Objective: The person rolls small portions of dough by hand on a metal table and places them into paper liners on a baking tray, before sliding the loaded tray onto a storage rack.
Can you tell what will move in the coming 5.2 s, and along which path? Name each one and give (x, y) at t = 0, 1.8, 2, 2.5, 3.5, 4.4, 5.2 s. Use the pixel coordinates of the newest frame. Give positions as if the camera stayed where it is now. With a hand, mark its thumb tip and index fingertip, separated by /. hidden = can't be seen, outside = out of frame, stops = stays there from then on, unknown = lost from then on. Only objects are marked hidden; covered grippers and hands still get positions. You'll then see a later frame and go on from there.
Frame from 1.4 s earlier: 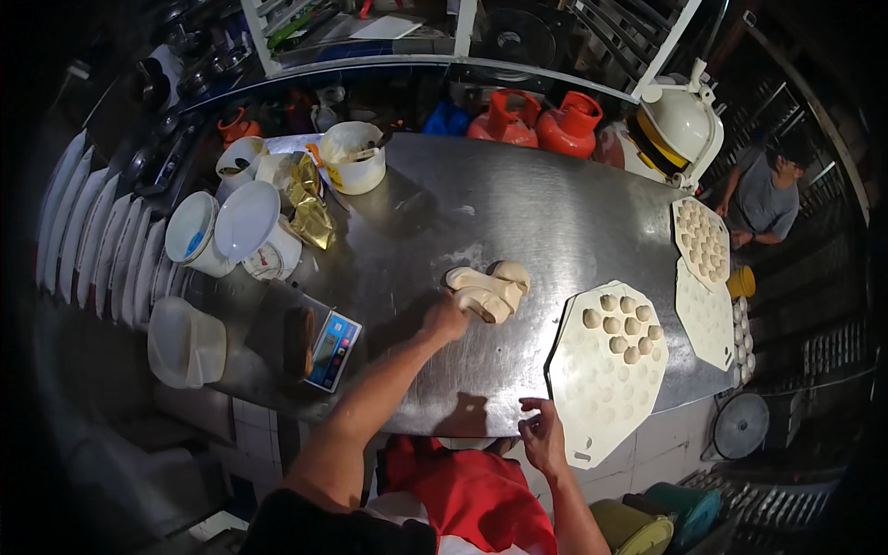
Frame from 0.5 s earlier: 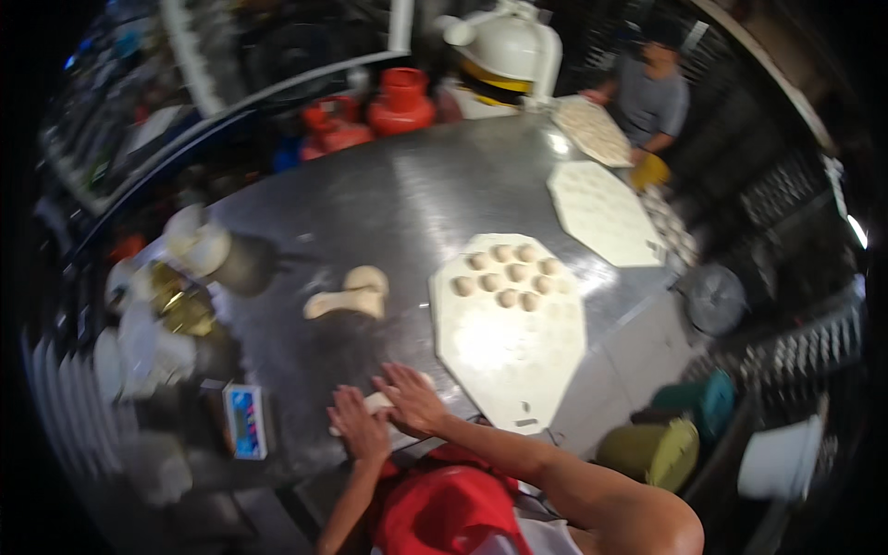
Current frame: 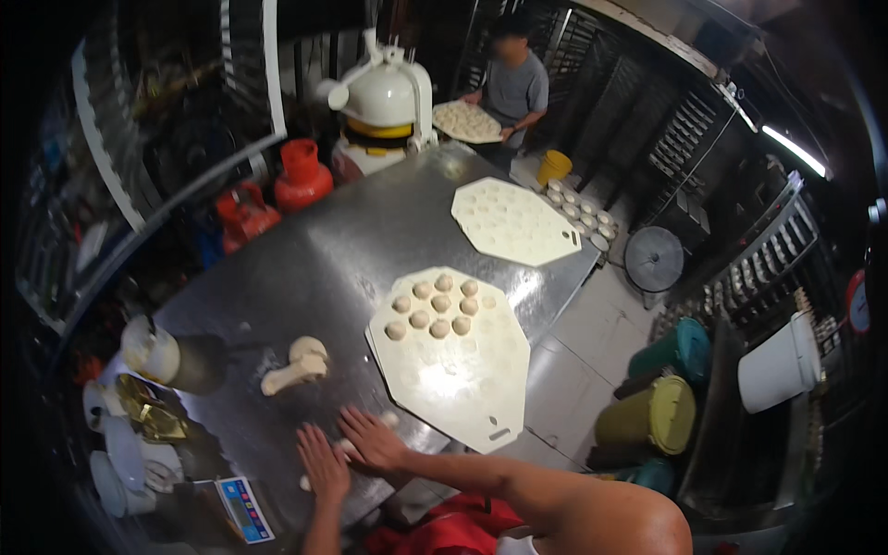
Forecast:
dough strip: (347, 448) (360, 440) (365, 434) (358, 450) (355, 454) (376, 408) (375, 416)
small dough ball: hidden hidden hidden (384, 401) (389, 353) stops
small dough ball: hidden hidden hidden hidden (387, 408) hidden (401, 374)
left hand: (339, 448)/(315, 428) (368, 442)/(351, 415) (369, 436)/(354, 411) (386, 423)/(382, 422) (382, 427)/(378, 428) (379, 421)/(379, 415) (381, 424)/(371, 401)
right hand: (348, 449)/(342, 418) (409, 354)/(411, 341) (375, 421)/(371, 409) (372, 403)/(382, 402) (370, 416)/(386, 410) (379, 406)/(381, 401) (425, 381)/(424, 369)

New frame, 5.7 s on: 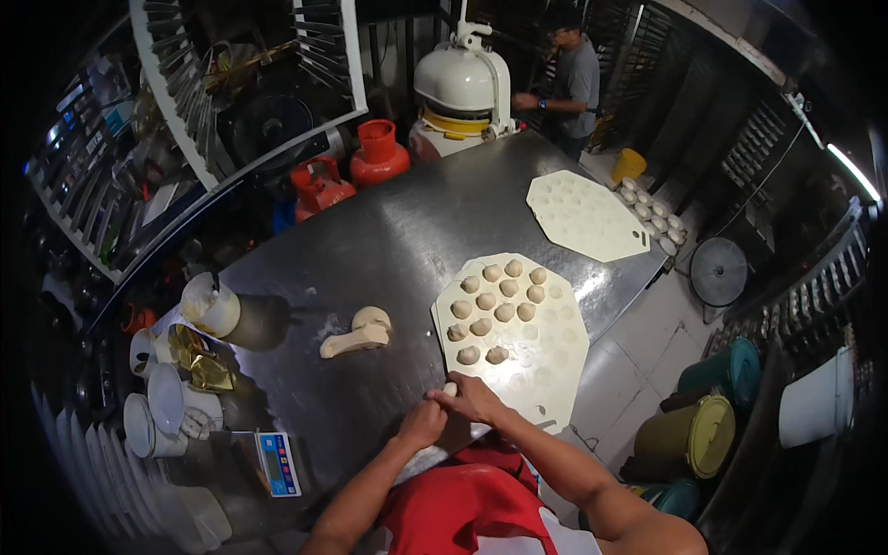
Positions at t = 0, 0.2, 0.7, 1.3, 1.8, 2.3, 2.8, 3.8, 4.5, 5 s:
dough strip: (442, 406) (444, 410) (449, 420) (446, 395) (441, 412) (457, 380) (461, 408) (486, 385) hidden hidden
dough strip: (354, 340) (354, 340) (354, 340) (354, 340) (354, 340) (354, 340) (354, 340) (354, 340) (354, 340) (385, 341)
small dough ball: (450, 390) (457, 372) (522, 341) (516, 339) stops
small dough ball: hidden hidden hidden hidden hidden (455, 412) (526, 334) hidden (534, 332) (534, 332)
small dough ball: hidden hidden hidden hidden hidden hidden hidden (539, 338) (555, 318) (555, 318)
left hand: (445, 407)/(438, 398) (452, 400)/(449, 393) (450, 413)/(446, 392) (453, 399)/(456, 400) (449, 420)/(452, 426) (470, 402)/(467, 394) (465, 408)/(445, 384) (484, 392)/(481, 384) (343, 360)/(330, 333) (365, 357)/(365, 348)
right hand: (435, 388)/(451, 384) (437, 378)/(453, 378) (517, 347)/(524, 334) (458, 369)/(456, 361) (447, 399)/(456, 398) (451, 413)/(457, 406) (523, 344)/(526, 334) (524, 341)/(529, 334) (467, 360)/(467, 356) (369, 379)/(365, 356)

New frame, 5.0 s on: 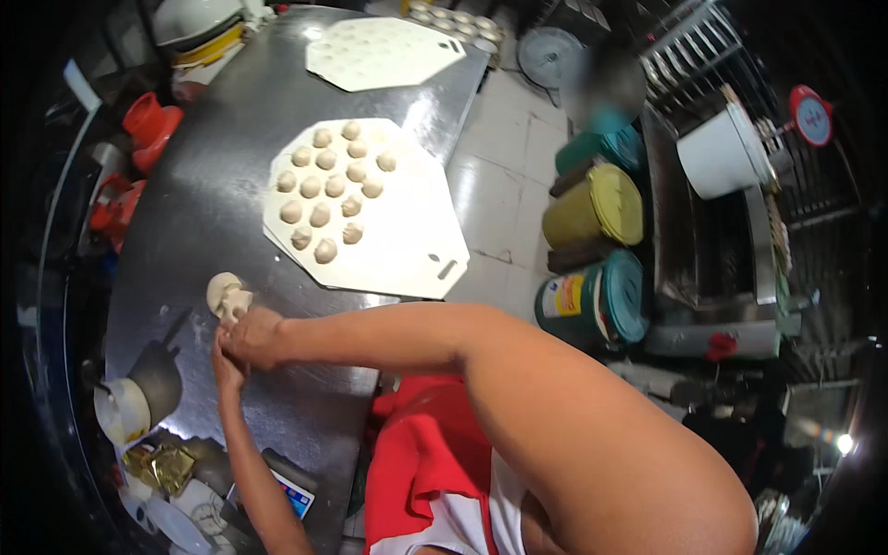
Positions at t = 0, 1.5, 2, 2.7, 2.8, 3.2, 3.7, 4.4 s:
dough strip: (235, 308) (307, 375) (335, 387) (364, 365) (350, 380) (332, 355) (333, 337) (334, 311)
small dough ball: hidden hidden hidden (330, 345) (331, 363) (343, 265) (348, 257) (348, 257)
small dough ball: hidden hidden hidden hidden hidden hidden (338, 333) (367, 221)
left hand: (234, 336)/(230, 328) (295, 371)/(265, 370) (341, 379)/(309, 370) (352, 330)/(349, 327) (350, 329)/(344, 321) (338, 356)/(310, 335) (340, 348)/(338, 342) (340, 313)/(327, 295)
right hand: (248, 354)/(229, 338) (299, 368)/(273, 353) (340, 358)/(325, 354) (320, 356)/(327, 343) (330, 379)/(329, 363) (354, 260)/(346, 250) (324, 343)/(339, 326) (373, 225)/(366, 211)

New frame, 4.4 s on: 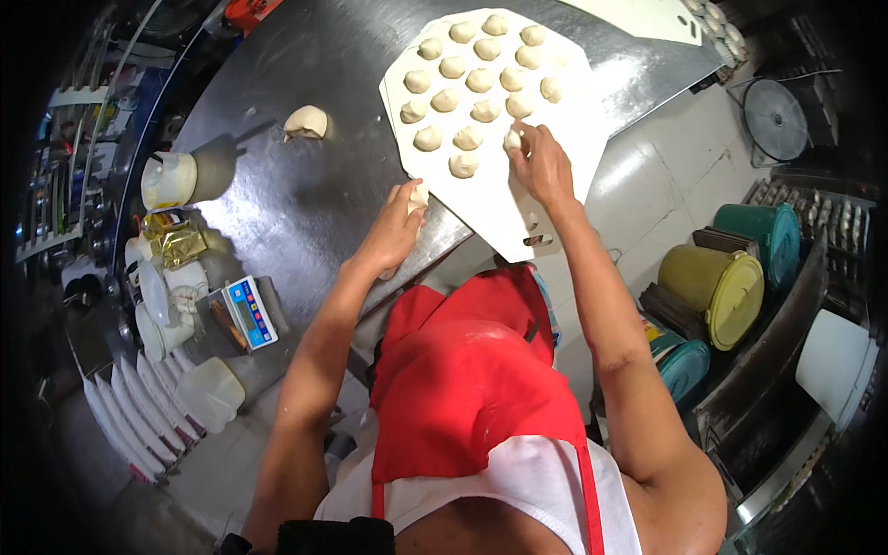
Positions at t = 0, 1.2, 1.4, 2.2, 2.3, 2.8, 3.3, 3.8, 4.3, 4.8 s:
dough strip: (416, 203) (437, 205) (421, 236) (441, 225) (444, 223) (457, 216) (458, 205) (454, 206) (451, 207) (454, 192)
small dough ball: hidden (525, 153) (540, 155) (500, 171) stops
small dough ball: hidden hidden hidden (433, 229) (452, 216) (520, 191) (538, 167) stops
small dough ball: hidden hidden hidden hidden hidden hidden hidden (450, 202) (542, 125) (545, 118)
left hand: (419, 210)/(421, 183) (443, 202)/(441, 186) (421, 218)/(431, 192) (429, 244)/(431, 245) (436, 239)/(437, 236) (459, 204)/(457, 190) (464, 212)/(463, 191) (467, 217)/(464, 206) (455, 208)/(451, 171) (460, 203)/(457, 200)
right hand: (514, 148)/(517, 129) (515, 159)/(516, 151) (538, 162)/(543, 140) (413, 231)/(444, 226) (416, 217)/(450, 212) (513, 196)/(521, 184) (463, 203)/(471, 176) (432, 196)/(455, 195) (548, 130)/(554, 115) (455, 184)/(480, 177)

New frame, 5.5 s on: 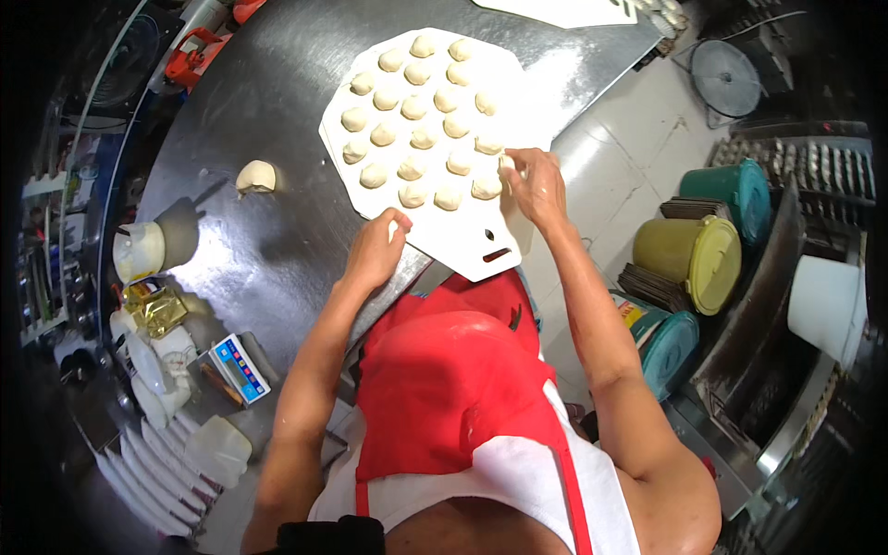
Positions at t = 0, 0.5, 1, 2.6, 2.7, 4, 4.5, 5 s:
dough strip: (394, 229) (283, 244) hidden hidden hidden hidden hidden hidden
dough lump: (255, 176) (255, 176) (282, 174) (301, 244) (304, 250) hidden (384, 211) (400, 187)
small dough ball: hidden hidden hidden hidden hidden (381, 227) (510, 95) (517, 90)
left hand: (402, 226)/(404, 225) (291, 236)/(286, 230) (289, 191)/(279, 168) (302, 246)/(276, 232) (310, 255)/(282, 240) (388, 197)/(383, 195) (387, 220)/(373, 189) (397, 213)/(399, 212)
right hand: (509, 169)/(514, 152) (494, 137)/(493, 123) (502, 268)/(499, 257) (310, 251)/(295, 215) (320, 259)/(303, 222) (378, 219)/(391, 206) (497, 106)/(505, 92) (373, 201)/(403, 185)

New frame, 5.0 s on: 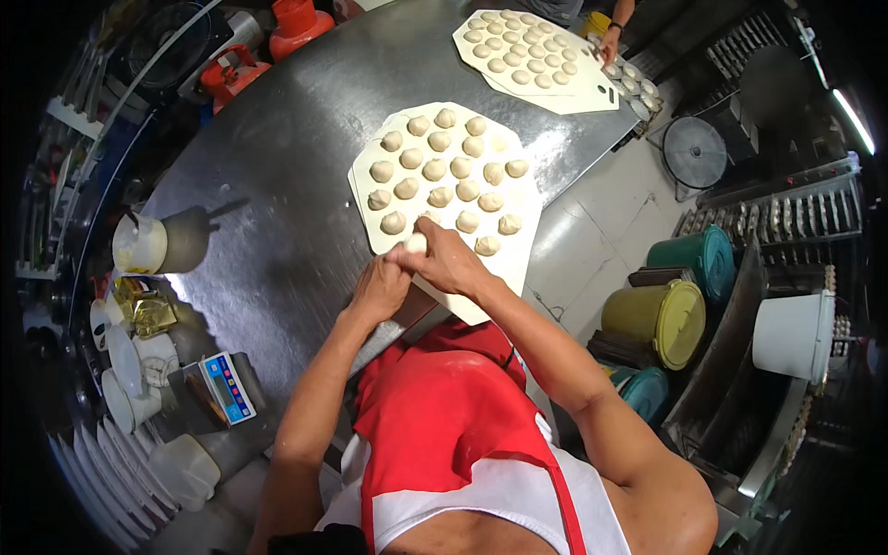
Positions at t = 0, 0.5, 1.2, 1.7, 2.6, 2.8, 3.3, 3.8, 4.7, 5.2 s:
dough lump: (417, 239) (432, 222) (416, 242) (395, 259) (362, 287) (368, 257) (366, 250) (371, 242) (323, 276) (327, 275)
small dough ball: (415, 244) (488, 176) (507, 143) (507, 143) (507, 143) (507, 143) (507, 143) (507, 143) hidden hidden
small dough ball: hidden hidden (427, 228) (447, 222) (523, 200) stops
left hand: (418, 258)/(416, 259) (432, 229)/(421, 223) (424, 253)/(417, 233) (444, 250)/(436, 242) (382, 279)/(373, 277) (382, 254)/(372, 248) (378, 244)/(367, 243) (375, 248)/(364, 239) (351, 283)/(337, 255) (351, 282)/(337, 255)
right hand: (407, 242)/(427, 235) (476, 186)/(478, 172) (426, 238)/(422, 223) (433, 224)/(449, 227) (534, 219)/(535, 213) (528, 273)/(536, 271) (502, 287)/(523, 276) (521, 279)/(540, 265) (470, 127)/(466, 113) (414, 142)/(396, 134)

